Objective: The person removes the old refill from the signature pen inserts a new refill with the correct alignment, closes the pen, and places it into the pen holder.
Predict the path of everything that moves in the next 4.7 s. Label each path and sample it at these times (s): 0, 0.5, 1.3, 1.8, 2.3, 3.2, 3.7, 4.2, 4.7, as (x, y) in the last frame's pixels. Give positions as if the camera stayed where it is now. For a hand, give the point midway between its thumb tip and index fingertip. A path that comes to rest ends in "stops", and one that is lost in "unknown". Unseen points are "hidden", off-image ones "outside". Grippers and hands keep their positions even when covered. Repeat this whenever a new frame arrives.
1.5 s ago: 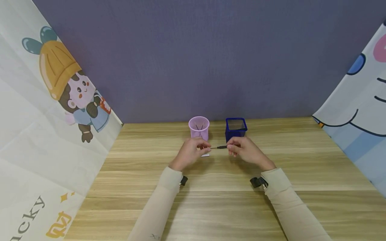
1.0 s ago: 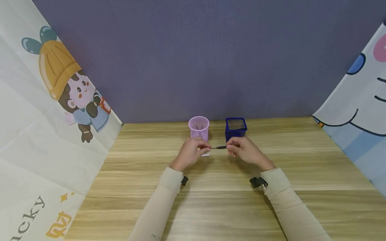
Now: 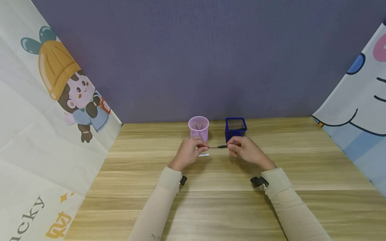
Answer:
thin pen refill: (215, 147) (215, 147) (214, 147) (213, 146) (212, 145) (210, 144) (209, 144) (207, 144) (205, 144)
left hand: (210, 149) (209, 149) (208, 148) (206, 148) (205, 147) (203, 146) (202, 145) stops

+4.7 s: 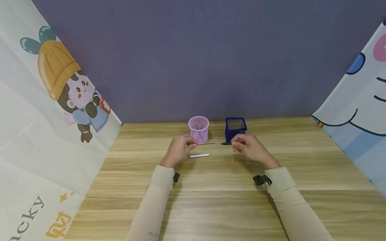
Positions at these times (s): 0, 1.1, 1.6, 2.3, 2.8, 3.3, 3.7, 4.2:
thin pen refill: (205, 144) (202, 148) (200, 151) stops
left hand: (199, 146) (196, 150) (194, 152) (193, 153) (195, 148) (195, 135) (200, 125) (204, 124)

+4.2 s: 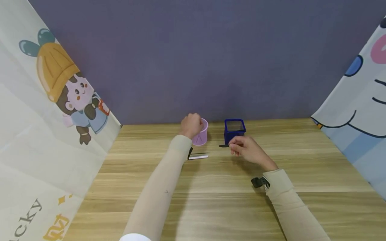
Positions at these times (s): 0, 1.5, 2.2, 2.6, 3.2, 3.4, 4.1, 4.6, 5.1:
black pen grip section: (225, 146) (225, 145) (226, 146) (225, 145) (226, 145) (226, 145) (227, 145) (229, 140) (231, 128)
thin pen refill: (198, 135) (197, 129) (193, 123) (198, 130) (198, 140) (199, 142) (202, 144) (207, 141) (213, 130)
left hand: (203, 126) (198, 118) (188, 124) (189, 135) (193, 142) (192, 144) (194, 146) (198, 143) (204, 134)
right hand: (231, 147) (232, 147) (233, 147) (233, 147) (233, 147) (233, 147) (234, 146) (236, 141) (237, 128)

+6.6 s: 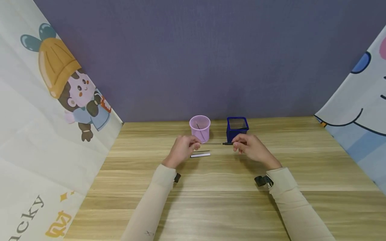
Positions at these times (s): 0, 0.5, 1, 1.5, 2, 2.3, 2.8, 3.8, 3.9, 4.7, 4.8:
left hand: (202, 145) (204, 143) (203, 145) (205, 145) (206, 146) (207, 147) (207, 147) (208, 148) stops

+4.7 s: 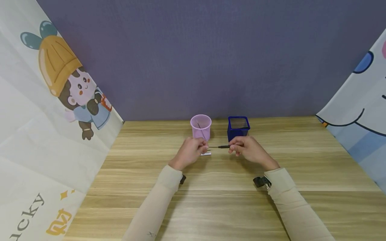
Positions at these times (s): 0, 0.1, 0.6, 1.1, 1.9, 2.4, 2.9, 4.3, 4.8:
white pen barrel: (205, 154) (205, 154) (205, 154) (205, 154) (205, 154) (205, 154) (205, 154) (200, 149) (200, 145)
left hand: (209, 149) (210, 149) (210, 150) (211, 150) (212, 151) (205, 148) (199, 155) (197, 151) (197, 147)

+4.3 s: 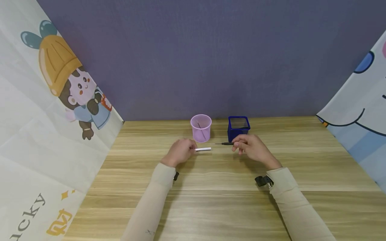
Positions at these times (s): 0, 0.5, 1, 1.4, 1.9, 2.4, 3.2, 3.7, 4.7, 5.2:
white pen barrel: (201, 149) (201, 145) (201, 144) (201, 144) (204, 145) (207, 145) (210, 146) stops
left hand: (198, 151) (197, 147) (197, 145) (198, 145) (200, 146) (203, 146) (205, 147) stops

